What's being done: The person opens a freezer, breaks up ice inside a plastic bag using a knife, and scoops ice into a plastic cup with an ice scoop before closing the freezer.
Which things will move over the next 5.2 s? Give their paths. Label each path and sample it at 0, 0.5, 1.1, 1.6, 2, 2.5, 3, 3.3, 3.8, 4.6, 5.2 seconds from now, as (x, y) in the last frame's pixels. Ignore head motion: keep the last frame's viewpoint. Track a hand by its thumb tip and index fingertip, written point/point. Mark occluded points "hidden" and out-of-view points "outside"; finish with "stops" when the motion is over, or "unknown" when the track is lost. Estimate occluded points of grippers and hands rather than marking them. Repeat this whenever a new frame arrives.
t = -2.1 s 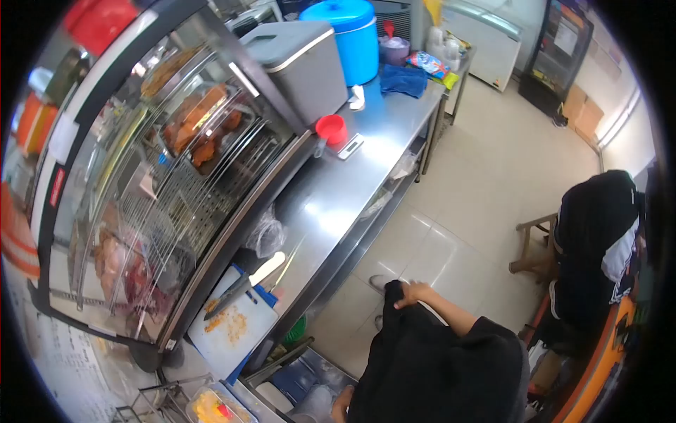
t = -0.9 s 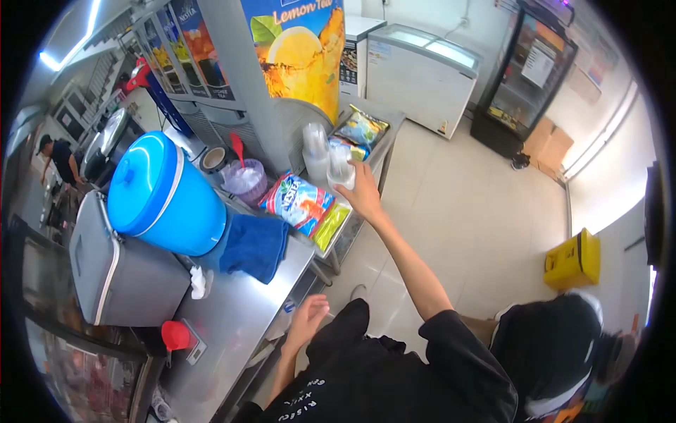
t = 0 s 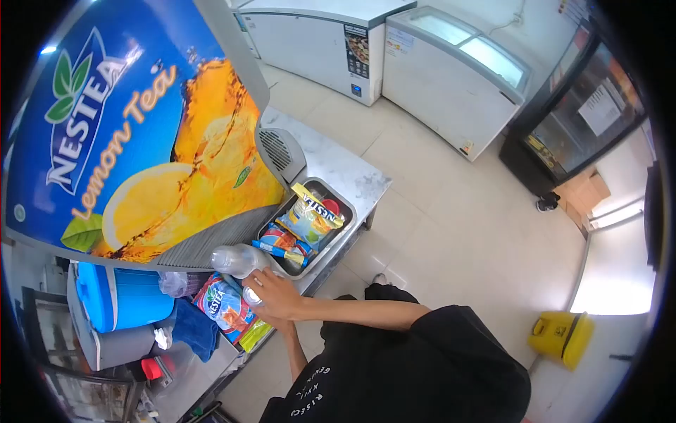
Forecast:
clear plastic cup: (254, 294) (260, 290) hidden hidden hidden (461, 80) (443, 34) (414, 3) outside outside outside
sliding glass freezer lid: (441, 27) (441, 27) (441, 27) (441, 27) (441, 27) (441, 27) (441, 27) (441, 27) (437, 31) (478, 54) (492, 59)

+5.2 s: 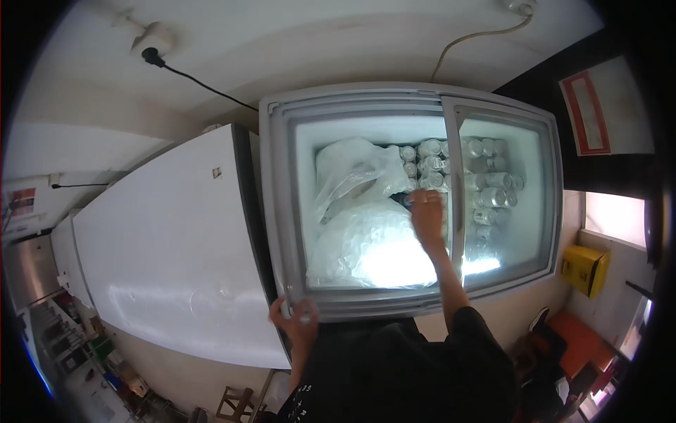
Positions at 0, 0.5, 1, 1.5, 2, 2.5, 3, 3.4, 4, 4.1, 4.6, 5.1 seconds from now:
metal ice scoop: (357, 190) (357, 190) (367, 183) (377, 183) (374, 180) (371, 178) (368, 177) (369, 191) (356, 195) (361, 195) (376, 196) (396, 166)
nearly empty clear plastic ice bag: (357, 174) (357, 163) (358, 170) (354, 182) (357, 180) (353, 189) (352, 193) (352, 192) (346, 184) (346, 183) (350, 182) (350, 161)
left hand: (307, 302)/(298, 297) (333, 154)/(343, 130) (343, 162)/(350, 141) (334, 208)/(337, 199) (360, 224)/(369, 188) (364, 222)/(367, 217) (369, 225)/(373, 220) (373, 224)/(381, 217) (353, 220)/(363, 208) (353, 215)/(360, 206) (350, 220)/(351, 202) (324, 197)/(321, 180)
right hand: (419, 204)/(415, 199) (382, 153)/(383, 143) (374, 169)/(373, 160) (385, 164)/(385, 156) (382, 152)/(384, 149) (385, 148)/(388, 149) (373, 177)/(374, 170) (374, 173)/(374, 166) (365, 176)/(362, 170) (370, 176)/(368, 169) (384, 186)/(381, 177) (410, 175)/(406, 161)

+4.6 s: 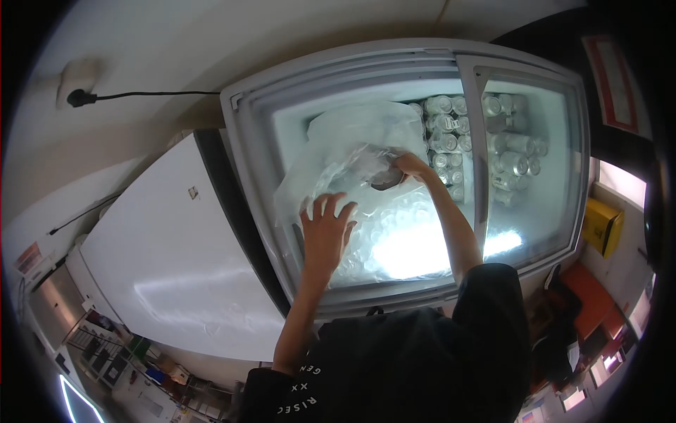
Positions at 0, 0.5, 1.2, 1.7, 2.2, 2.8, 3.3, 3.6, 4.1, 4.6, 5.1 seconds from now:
clear plastic cup: (225, 334) (225, 334) (225, 334) (225, 334) (259, 330) (358, 274) (376, 222) (386, 214) (383, 208) (375, 210) (368, 200)
metal ice scoop: (382, 171) (403, 140) (394, 184) (430, 200) (399, 250) (425, 244) (429, 203) (427, 205) (437, 210) (424, 200) (400, 190)
nearly empty clear plastic ice bag: (351, 159) (347, 145) stops
left hand: (355, 226)/(353, 205) (319, 212)/(311, 193) (330, 302)/(318, 295) (249, 326)/(225, 348) (280, 329)/(237, 335) (370, 279)/(341, 276) (374, 230)/(359, 198) (380, 225)/(370, 191) (389, 224)/(365, 192) (362, 219)/(363, 192) (347, 208)/(356, 180)
right hand: (391, 163)/(386, 149) (422, 154)/(415, 134) (411, 198)/(404, 178) (451, 232)/(442, 198) (423, 287)/(408, 255) (453, 270)/(434, 236) (451, 206)/(435, 182) (452, 211)/(434, 188) (467, 210)/(451, 188) (447, 200)/(430, 175) (416, 197)/(402, 179)

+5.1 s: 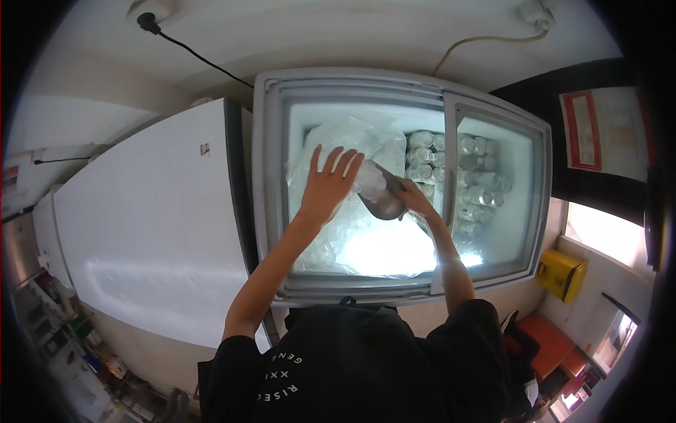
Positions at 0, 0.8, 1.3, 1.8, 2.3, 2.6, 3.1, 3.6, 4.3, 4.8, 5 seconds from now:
clear plastic cup: (361, 178) (178, 262) (186, 258) (186, 258) (186, 258) (186, 258) (186, 258) (170, 270) (136, 287) stops
metal ice scoop: (380, 192) (361, 160) (376, 139) (375, 172) (473, 160) (495, 206) (494, 213) stops
nearly empty clear plastic ice bag: (354, 137) (354, 137) (354, 137) (353, 153) (356, 147) (356, 151) (347, 160) stops
left hand: (343, 181)/(358, 155) (186, 252)/(159, 270) (206, 270)/(182, 292) (311, 173)/(314, 169) (311, 139)/(299, 127) (326, 130)/(325, 121) (288, 196)/(263, 146) (180, 280)/(152, 258) (146, 291)/(117, 285) (303, 171)/(297, 165) (287, 167)/(291, 168)
right hand: (395, 194)/(384, 180) (365, 154)/(366, 150) (377, 138)/(380, 129) (382, 160)/(382, 157) (489, 184)/(494, 170) (501, 225)/(505, 221) (502, 228)/(503, 231) (515, 227)/(531, 232) (387, 174)/(409, 159) (404, 162)/(403, 165) (408, 158)/(405, 159)

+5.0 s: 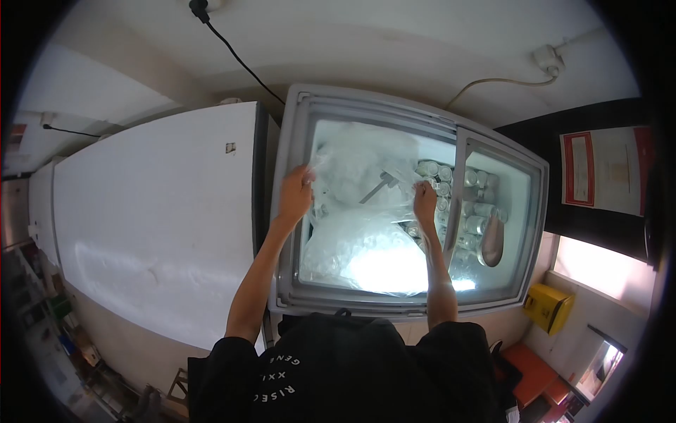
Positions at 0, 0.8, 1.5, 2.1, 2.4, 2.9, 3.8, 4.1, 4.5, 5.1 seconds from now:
nearly empty clear plastic ice bag: (365, 174) (278, 300) (103, 337) (123, 359) (142, 379) hidden hidden hidden hidden hidden
right hand: (420, 184)/(417, 184) (593, 235)/(585, 196) (194, 400)/(186, 396) (237, 386)/(229, 372) (280, 395)/(266, 378) outside outside outside outside outside

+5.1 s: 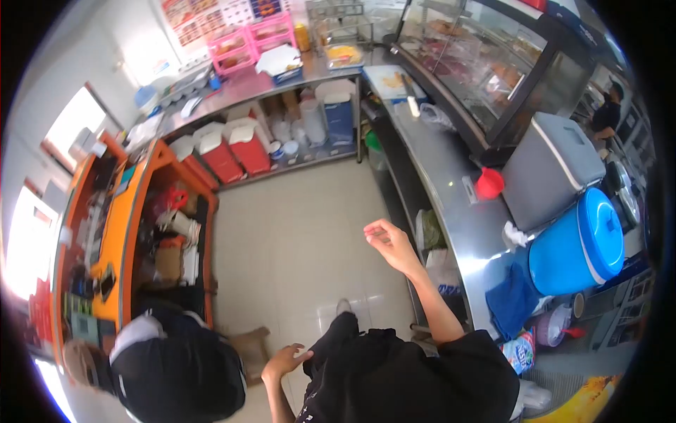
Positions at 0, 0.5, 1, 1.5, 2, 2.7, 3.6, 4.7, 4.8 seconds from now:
white-handled kitchen knife: (409, 95) (409, 95) (408, 86) (413, 93) (400, 90) (381, 99) (363, 113) (391, 350) (371, 382)
left hand: (313, 353)/(302, 348) (370, 170)/(369, 169) (381, 103)/(382, 108) (388, 94)/(385, 96) (376, 90)/(379, 99) (327, 98)/(330, 106) (324, 113)/(325, 120) (385, 244)/(386, 244) (404, 279)/(403, 280)
right hand: (370, 239)/(369, 232) (410, 121)/(414, 116) (411, 102)/(417, 96) (413, 103)/(411, 107) (398, 97)/(392, 101) (361, 101)/(356, 106) (338, 121)/(341, 126) (348, 349)/(345, 361) (337, 378)/(329, 391)

